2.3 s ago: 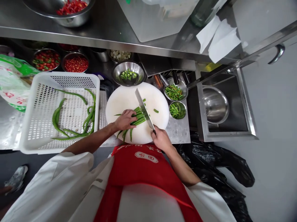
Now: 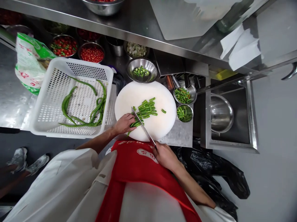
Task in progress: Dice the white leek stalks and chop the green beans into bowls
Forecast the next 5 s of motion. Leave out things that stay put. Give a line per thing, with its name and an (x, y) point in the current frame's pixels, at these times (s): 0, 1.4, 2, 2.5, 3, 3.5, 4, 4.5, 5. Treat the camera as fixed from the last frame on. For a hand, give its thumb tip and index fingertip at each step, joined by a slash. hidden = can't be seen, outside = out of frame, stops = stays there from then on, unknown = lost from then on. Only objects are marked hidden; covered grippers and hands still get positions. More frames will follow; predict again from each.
cleaver with black handle: (144, 128) (147, 120) (145, 121) (140, 131) (141, 133) (137, 129) (144, 123) (144, 125) (147, 128)
left hand: (136, 128)/(134, 124) (131, 94)/(133, 92) (135, 116)/(132, 114) (133, 130)/(133, 128) (133, 130)/(132, 127) (133, 128)/(132, 126) (128, 120)/(130, 119) (128, 115)/(130, 116) (124, 106)/(126, 106)
right hand: (153, 147)/(151, 146) (152, 138)/(149, 137) (151, 139)/(148, 136) (150, 151)/(147, 148) (153, 154)/(147, 149) (147, 147)/(144, 145) (151, 141)/(147, 138) (152, 144)/(148, 142) (157, 151)/(152, 148)

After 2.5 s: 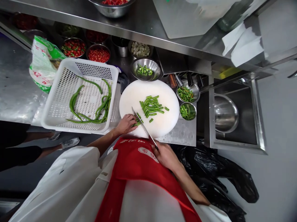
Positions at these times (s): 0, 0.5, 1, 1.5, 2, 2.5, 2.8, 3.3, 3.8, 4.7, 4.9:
cleaver with black handle: (144, 127) (145, 129) (141, 125) (148, 120) (148, 122) (150, 125) (152, 127) (153, 126) (151, 124) (170, 109) (179, 124)
left hand: (137, 127)/(136, 124) (137, 126)/(136, 124) (136, 124)/(136, 123) (132, 116)/(133, 116) (132, 113)/(134, 114) (128, 104)/(130, 103) (133, 87)/(134, 87) (143, 95)/(143, 94) (135, 124)/(135, 121) (148, 78)/(148, 75) (147, 102)/(145, 98)
right hand: (154, 146)/(150, 143) (156, 149)/(151, 144) (151, 142)/(148, 141) (154, 137)/(150, 134) (155, 140)/(152, 138) (161, 146)/(156, 144) (163, 148)/(157, 145) (163, 148)/(159, 148) (161, 139)/(164, 142) (170, 126)/(172, 128) (177, 138)/(178, 142)

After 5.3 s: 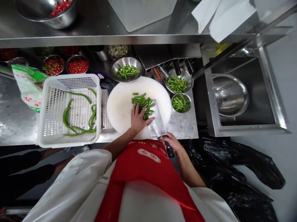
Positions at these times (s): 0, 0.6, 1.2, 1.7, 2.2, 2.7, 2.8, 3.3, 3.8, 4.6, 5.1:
cleaver with black handle: (157, 123) (172, 126) (188, 122) (188, 126) (161, 112) (144, 115) (146, 113) (200, 104) (211, 117) (145, 109) (145, 109)
bunch of green beans: (144, 106) (168, 106) (184, 100) (180, 102) stops
left hand: (152, 119)/(145, 107) (176, 113)/(172, 105) (191, 110)/(190, 108) (152, 93)/(150, 89) (140, 102)/(134, 95) (146, 111)/(140, 105) (148, 108)/(144, 104) (193, 102)/(191, 99) (179, 110)/(181, 109) (153, 146)/(156, 144) (157, 142)/(161, 141)
right hand: (160, 138)/(162, 139) (177, 143)/(180, 144) (197, 136)/(197, 140) (193, 146)/(195, 149) (167, 128)/(168, 129) (153, 131)/(154, 132) (155, 130)/(157, 131) (194, 121)/(195, 122) (203, 133)/(204, 136) (173, 116)/(169, 113) (183, 90)/(186, 90)

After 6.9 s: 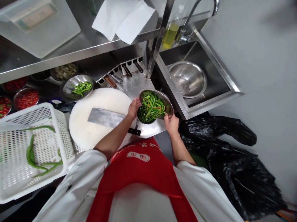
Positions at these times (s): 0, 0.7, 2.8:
shallow steel bowl: (155, 106) (158, 106) (167, 100)
left hand: (134, 98)/(140, 98) (145, 115)/(147, 111) (145, 118)/(146, 115)
right hand: (165, 115)/(165, 115) (167, 118)/(169, 112) (169, 109)/(171, 112)

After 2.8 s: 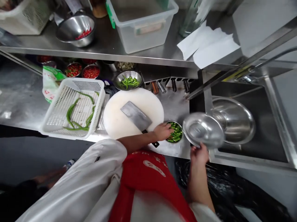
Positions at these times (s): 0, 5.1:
shallow steel bowl: (203, 130) (173, 99)
shallow steel bowl: (128, 81) (202, 153)
left hand: (169, 134)/(170, 132) (112, 186)/(111, 185)
right hand: (199, 139)/(198, 144) (203, 171)/(201, 177)

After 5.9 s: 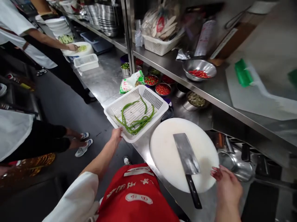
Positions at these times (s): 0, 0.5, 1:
white perforated plastic basket: (136, 113) (48, 121) (62, 94)
left hand: (122, 130)/(121, 126) (47, 153)/(45, 149) (62, 119)/(62, 118)
right hand: (216, 168)/(218, 166) (112, 119)/(118, 118) (77, 104)/(79, 104)

